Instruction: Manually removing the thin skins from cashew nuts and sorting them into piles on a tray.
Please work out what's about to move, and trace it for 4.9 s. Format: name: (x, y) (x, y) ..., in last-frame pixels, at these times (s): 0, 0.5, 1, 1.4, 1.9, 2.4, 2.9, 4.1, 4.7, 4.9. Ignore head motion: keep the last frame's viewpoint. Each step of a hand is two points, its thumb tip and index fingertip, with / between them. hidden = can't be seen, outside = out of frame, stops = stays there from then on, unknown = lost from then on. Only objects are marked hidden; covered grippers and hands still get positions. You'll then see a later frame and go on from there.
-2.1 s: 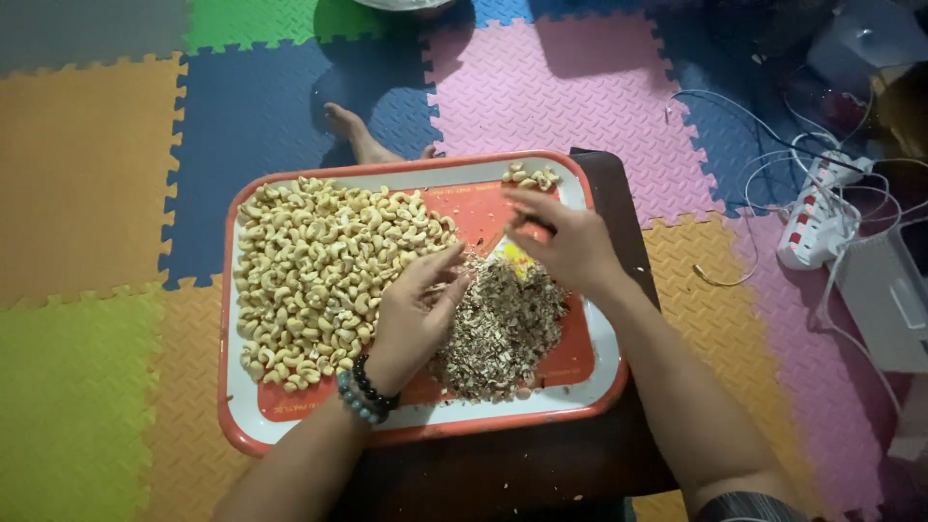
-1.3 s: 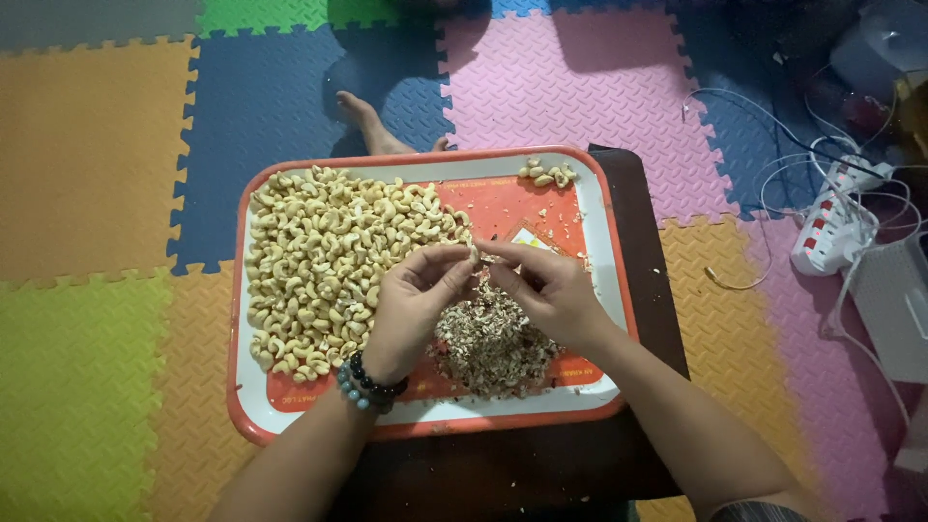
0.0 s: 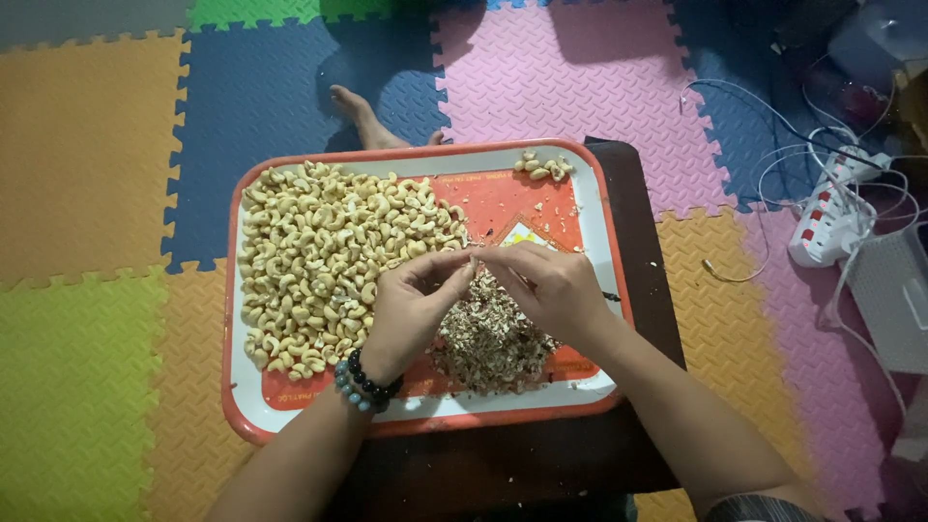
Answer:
small dark-handled knife: (551, 281) (527, 278) (526, 266) (528, 269) (525, 267) (524, 267) hidden (519, 271) stops
left hand: (471, 273)/(470, 254) (464, 265)/(467, 253) (468, 268)/(473, 255) (469, 272)/(473, 259) (470, 265)/(478, 251) (470, 266)/(477, 251) (448, 257)/(443, 226) (470, 268)/(466, 253) (474, 271)/(466, 253) (478, 273)/(471, 256)
right hand: (492, 258)/(475, 251) (489, 265)/(475, 251) (497, 259)/(481, 239) (496, 259)/(484, 253) (491, 262)/(482, 254) (495, 262)/(482, 256) (540, 188)/(535, 149) (489, 263)/(474, 239) (488, 264)/(475, 240) (488, 258)/(478, 250)

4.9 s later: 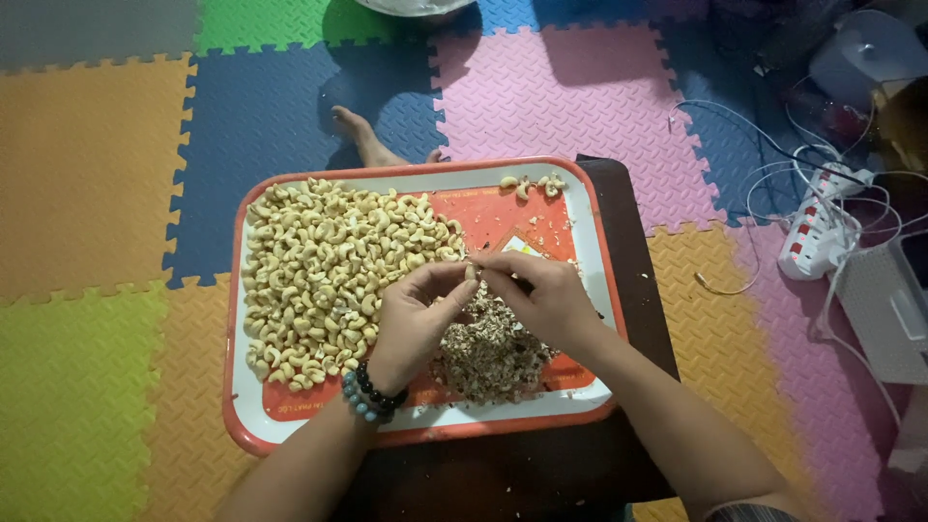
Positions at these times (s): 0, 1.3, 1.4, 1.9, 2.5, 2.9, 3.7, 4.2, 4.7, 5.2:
small dark-handled knife: (519, 283) (520, 279) (520, 280) (523, 277) (521, 278) (521, 279) (528, 265) (603, 217) (550, 281) (534, 281)
cashew nut: (551, 190) (551, 190) (551, 190) (551, 190) (551, 190) (551, 190) (551, 190) (511, 229) (469, 271) (467, 266)
left hand: (478, 284)/(471, 268) (452, 268)/(472, 259) (452, 269)/(471, 261) (455, 271)/(475, 261) (455, 269)/(475, 259) (454, 268)/(474, 258) (451, 267)/(469, 257) (457, 271)/(461, 241) (469, 277)/(470, 256) (457, 267)/(458, 254)
right hand: (487, 269)/(478, 261) (491, 272)/(473, 255) (489, 272)/(472, 254) (493, 265)/(478, 256) (488, 268)/(477, 260) (487, 270)/(474, 260) (495, 253)/(483, 243) (550, 199)/(545, 178) (485, 277)/(473, 266) (492, 264)/(476, 242)

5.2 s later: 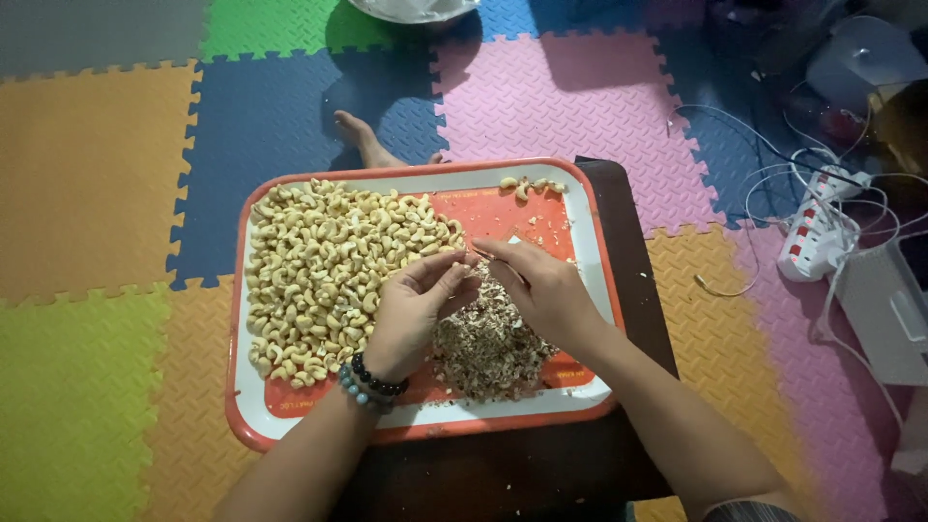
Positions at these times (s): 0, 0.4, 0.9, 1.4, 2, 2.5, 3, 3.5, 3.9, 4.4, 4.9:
right hand: (495, 264)/(478, 242) (495, 263)/(474, 249) (489, 275)/(473, 252) (493, 274)/(472, 258) (493, 279)/(470, 267) (489, 267)/(477, 252) (484, 276)/(476, 255) (497, 262)/(478, 243) (493, 270)/(475, 245) (490, 270)/(473, 253) (494, 270)/(480, 247)

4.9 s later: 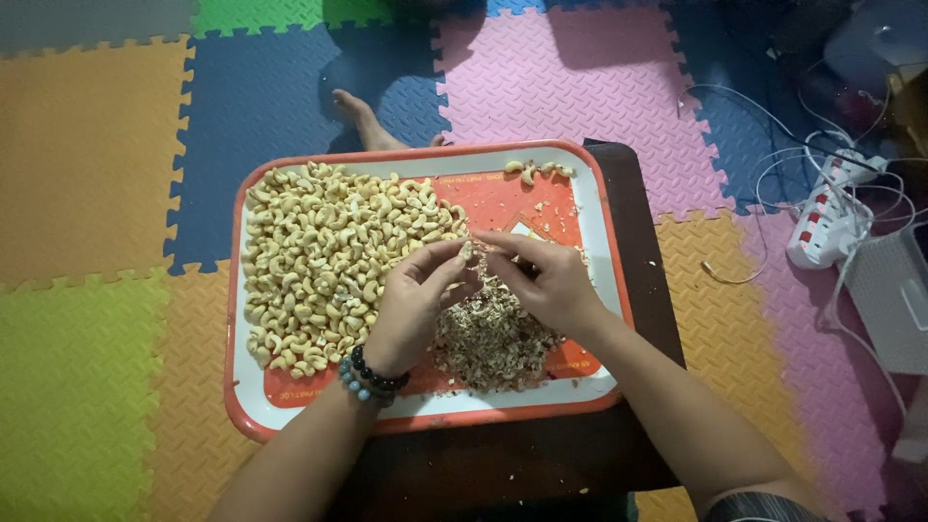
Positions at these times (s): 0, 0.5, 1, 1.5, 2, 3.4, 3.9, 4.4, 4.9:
small dark-handled knife: (525, 265) (523, 272) (564, 285) (530, 276) (539, 275) (530, 273) (599, 198) (600, 209) (565, 236)
cashew nut: (467, 251) (470, 251) (468, 253) (469, 254) (467, 257) (463, 269) (447, 265) hidden hidden
cashew nut: (564, 171) (564, 171) (564, 171) (564, 171) (564, 171) (564, 171) (530, 202) (500, 230) (471, 255)
left hand: (461, 258)/(466, 244) (465, 261)/(468, 244) (460, 259)/(465, 247) (468, 263)/(469, 244) (471, 266)/(470, 252) (461, 268)/(463, 262) (451, 257)/(447, 253) (466, 260)/(461, 251) (459, 255)/(459, 243)
right hand: (493, 259)/(479, 235) (484, 262)/(473, 244) (521, 264)/(512, 247) (489, 263)/(472, 240) (489, 260)/(473, 249) (492, 272)/(472, 251) (552, 188)/(566, 147) (554, 193)/(547, 172) (494, 251)/(479, 221)

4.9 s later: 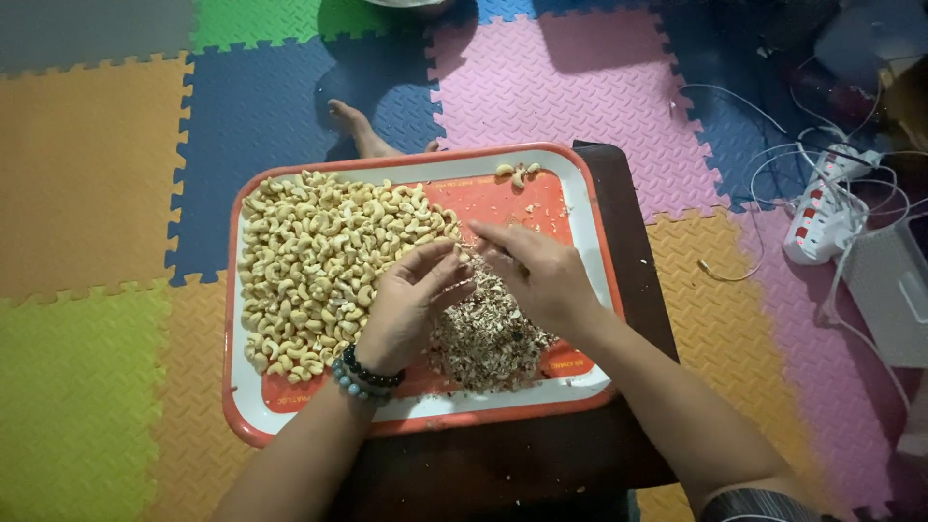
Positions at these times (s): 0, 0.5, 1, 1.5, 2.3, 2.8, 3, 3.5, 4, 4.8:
small dark-handled knife: (558, 236) (514, 272) (530, 272) (542, 272) (542, 269) (517, 269) (517, 269) (600, 206) (573, 225) (520, 261)
cashew nut: (534, 168) (534, 168) (534, 168) (534, 168) (534, 168) (534, 168) (534, 168) (534, 168) (506, 205) (465, 260)
left hand: (454, 256)/(454, 245) (460, 258)/(461, 241) (463, 263)/(466, 249) (457, 263)/(464, 249) (462, 260)/(463, 247) (468, 269)/(458, 249) (471, 271)/(460, 253) (446, 262)/(436, 230) (464, 272)/(460, 245) (455, 260)/(458, 245)
right hand: (486, 252)/(471, 223) (479, 262)/(464, 238) (483, 252)/(465, 241) (481, 260)/(466, 249) (484, 256)/(466, 247) (484, 264)/(469, 245) (485, 261)/(470, 249) (543, 181)/(533, 150) (524, 195)/(522, 168) (489, 252)/(472, 229)

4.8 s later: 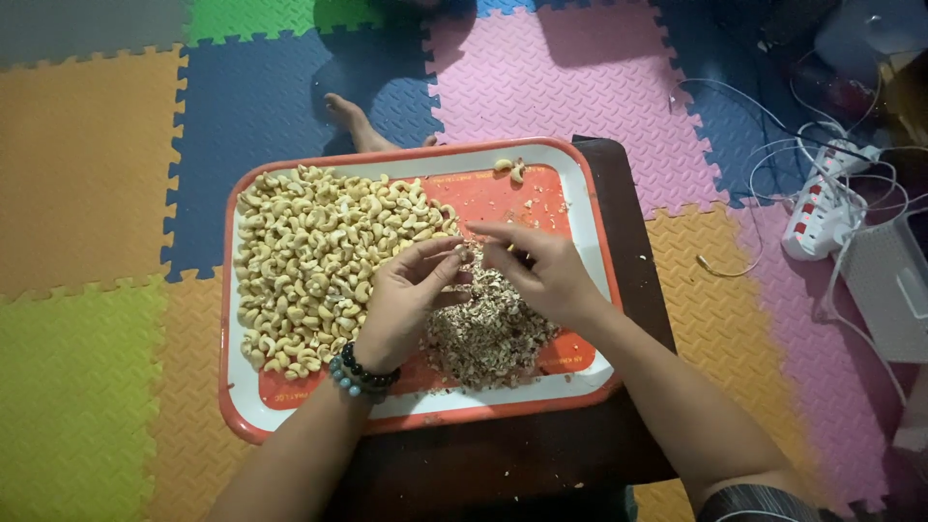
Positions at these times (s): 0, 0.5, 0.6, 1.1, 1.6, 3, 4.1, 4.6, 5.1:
small dark-handled knife: (521, 257) (516, 264) (516, 264) (512, 268) (561, 179) (518, 261) stops
cashew nut: (516, 174) (516, 174) (516, 174) (516, 174) (516, 174) (460, 251) (462, 253) (463, 252) (470, 260)
left hand: (455, 256)/(458, 240) (464, 260)/(460, 237) (457, 257)/(453, 237) (466, 265)/(458, 253) (428, 246)/(416, 206) (464, 262)/(456, 238) (458, 262)/(449, 254) stops
right hand: (489, 247)/(472, 224) (484, 260)/(467, 246) (483, 262)/(466, 246) (480, 262)/(463, 242) (530, 176)/(534, 146) (488, 244)/(468, 227) (484, 255)/(468, 236) stops

